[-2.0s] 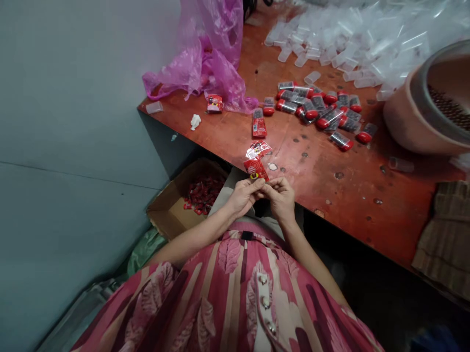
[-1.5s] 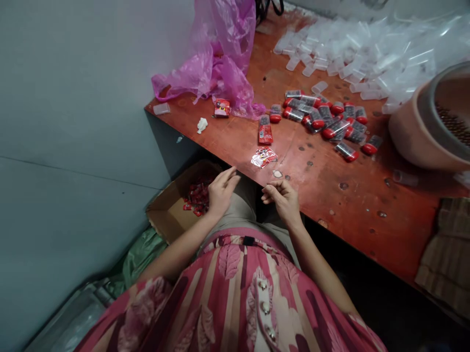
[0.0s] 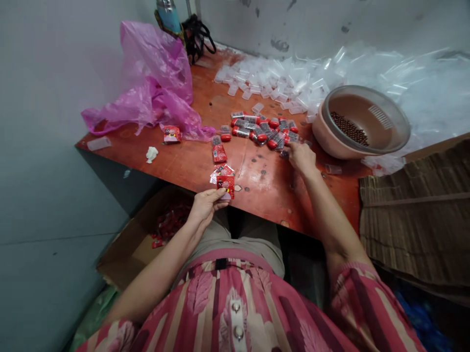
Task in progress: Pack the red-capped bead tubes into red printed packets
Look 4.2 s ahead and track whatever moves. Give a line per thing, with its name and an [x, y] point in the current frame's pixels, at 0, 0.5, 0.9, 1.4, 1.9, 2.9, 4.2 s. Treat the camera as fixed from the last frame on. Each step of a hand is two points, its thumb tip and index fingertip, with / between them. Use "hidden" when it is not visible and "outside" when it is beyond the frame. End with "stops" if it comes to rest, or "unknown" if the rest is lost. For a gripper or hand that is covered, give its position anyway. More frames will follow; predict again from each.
red printed packet: [225, 188] [222, 185] [241, 192] [237, 192] [230, 188] [236, 185] [229, 185]
red-capped bead tube: [291, 150] [279, 169] [279, 169] [280, 166] [248, 206] [250, 199] [239, 200]
left hand: [226, 189]/[225, 193] [226, 188]/[226, 191] [243, 194]/[245, 197] [238, 189]/[237, 193] [230, 181]/[231, 184] [243, 193]/[242, 191] [240, 197]/[239, 199]
right hand: [288, 150]/[285, 148] [290, 167]/[291, 166] [242, 192]/[243, 181] [275, 168]/[282, 174] [254, 210]/[254, 204] [250, 204]/[252, 198] [237, 209]/[243, 204]

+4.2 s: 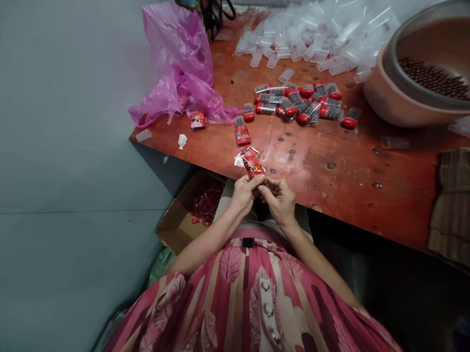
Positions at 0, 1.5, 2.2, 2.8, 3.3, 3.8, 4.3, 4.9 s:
red printed packet: [253, 165] [255, 176] hidden hidden hidden hidden hidden hidden
red printed packet: hidden hidden hidden [254, 153] [254, 164] [252, 160] [254, 160] [248, 160]
red-capped bead tube: [248, 111] [248, 111] [248, 111] [248, 111] [248, 111] [248, 111] [248, 111] [270, 131]
bunch of red-capped bead tubes: [297, 103] [297, 103] [297, 103] [297, 103] [297, 103] [293, 99] [312, 122] [321, 125]
left hand: [264, 177]/[263, 180] [261, 185]/[261, 192] [233, 177]/[231, 168] [249, 159]/[251, 152] [256, 165]/[252, 175] [253, 160]/[251, 173] [253, 161]/[253, 173] [254, 160]/[255, 167]
right hand: [261, 189]/[268, 186] [260, 190]/[268, 190] [256, 180]/[259, 186] [258, 157]/[264, 150] [261, 134]/[263, 130] [253, 102]/[253, 96] [269, 120]/[262, 114] [278, 129]/[273, 128]

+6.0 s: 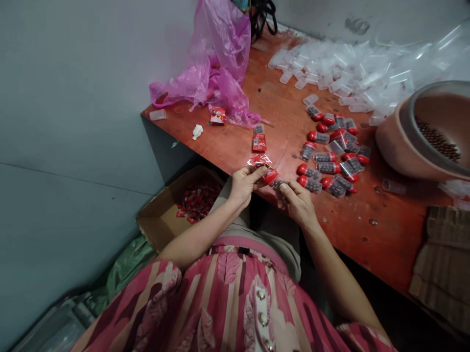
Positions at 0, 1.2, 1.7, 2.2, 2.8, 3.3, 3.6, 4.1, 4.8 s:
red printed packet: [261, 172] [265, 169] [272, 167] [275, 169] [282, 192] [278, 184] [269, 168] stops
red-capped bead tube: [275, 181] [278, 185] [280, 184] [279, 185] [275, 202] [268, 201] [270, 187] stops
left hand: [266, 167]/[263, 171] [270, 170]/[268, 173] [279, 176]/[275, 177] [281, 181]/[277, 189] [283, 201]/[282, 198] [274, 190]/[275, 192] [271, 180]/[272, 181] [271, 177]/[272, 184] [265, 177]/[268, 179]
right hand: [282, 185]/[277, 188] [282, 192]/[278, 188] [279, 193]/[279, 187] [282, 190]/[279, 191] [289, 177]/[289, 179] [292, 173]/[291, 174] [277, 192]/[280, 187] [275, 193]/[276, 192] [276, 193]/[278, 192]

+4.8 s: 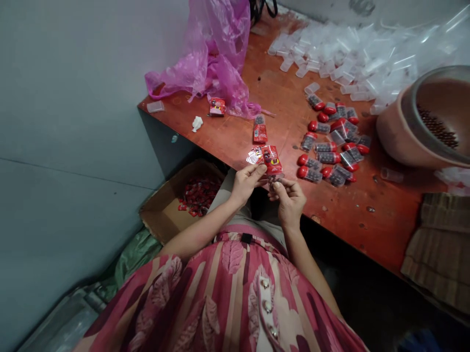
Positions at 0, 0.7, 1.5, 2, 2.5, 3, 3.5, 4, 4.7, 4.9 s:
red printed packet: [271, 160] [267, 162] [263, 167] [262, 169] [264, 173] [270, 175] [268, 173] [260, 173] [270, 173] [269, 175]
red-capped bead tube: [273, 178] [274, 180] [268, 184] [267, 186] [267, 190] [270, 191] [270, 191] [264, 192] [269, 190] [270, 191]
left hand: [267, 167]/[269, 169] [273, 169]/[270, 174] [272, 176]/[272, 180] [273, 179]/[269, 182] [274, 183]/[273, 185] [278, 188]/[278, 189] [271, 182]/[273, 188] [272, 184]/[271, 186] [268, 183]/[267, 194] [270, 190]/[269, 200]
right hand: [277, 183]/[280, 182] [278, 186]/[278, 185] [268, 192]/[271, 188] [270, 193]/[271, 191] [269, 193]/[269, 194] [274, 193]/[273, 195] [273, 194]/[274, 195] [266, 199]/[267, 197] [272, 193]/[272, 194] [273, 192]/[273, 194]

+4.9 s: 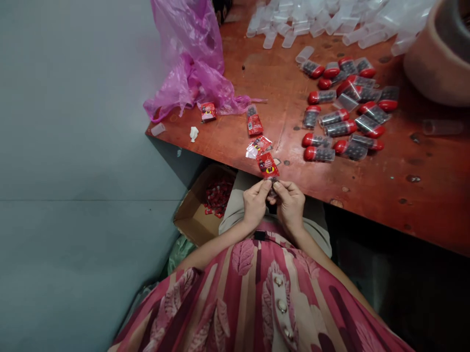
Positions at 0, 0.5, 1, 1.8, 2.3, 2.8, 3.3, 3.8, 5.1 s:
red printed packet: [267, 166] [259, 175] [254, 176] [256, 170] [259, 171] [245, 175] hidden hidden hidden
red-capped bead tube: [271, 183] [266, 190] [262, 193] [258, 185] [261, 184] [252, 187] hidden hidden hidden
red printed packet: hidden hidden hidden hidden hidden hidden hidden [261, 144] [260, 157]
red-capped bead tube: [319, 154] [319, 154] [319, 154] [319, 154] [319, 154] [319, 154] [319, 154] [309, 153] [285, 140]
left hand: [269, 182]/[272, 192] [268, 180]/[272, 182] [264, 185]/[270, 184] [261, 181]/[269, 181] [261, 181]/[262, 181] [247, 186]/[250, 189] [249, 168]/[247, 157] [259, 148]/[263, 147] [260, 156]/[261, 160]
right hand: [275, 184]/[277, 186] [269, 190]/[271, 190] [264, 194]/[267, 194] [264, 189]/[266, 189] [262, 188]/[266, 184] [250, 189]/[262, 186] [295, 166]/[293, 164] [306, 154]/[308, 146] [269, 148]/[279, 144]

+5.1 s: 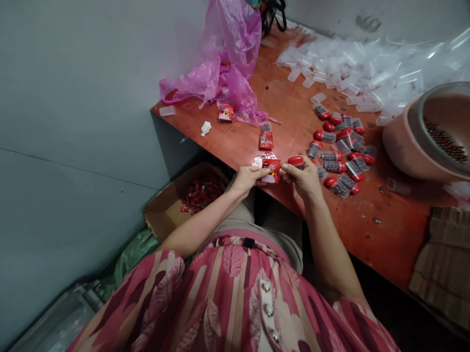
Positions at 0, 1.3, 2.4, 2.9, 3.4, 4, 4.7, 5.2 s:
red printed packet: [270, 170] [271, 174] [274, 168] [273, 168] [273, 167] [266, 175] [265, 178] [269, 184]
red-capped bead tube: [297, 162] [285, 187] [285, 184] [281, 185] [281, 183] [277, 190] [275, 192] [275, 195]
left hand: [273, 169]/[269, 173] [280, 175]/[275, 174] [277, 176]/[276, 181] [278, 177]/[274, 176] [276, 178]/[272, 188] [276, 184]/[273, 191] [276, 186]/[276, 190] [282, 198]/[280, 196]
right hand: [282, 165]/[290, 164] [280, 192]/[289, 183] [276, 187]/[286, 180] [278, 191]/[282, 187] [277, 189]/[281, 188] [270, 196]/[275, 193] [270, 198]/[278, 198] [269, 205]/[274, 200]

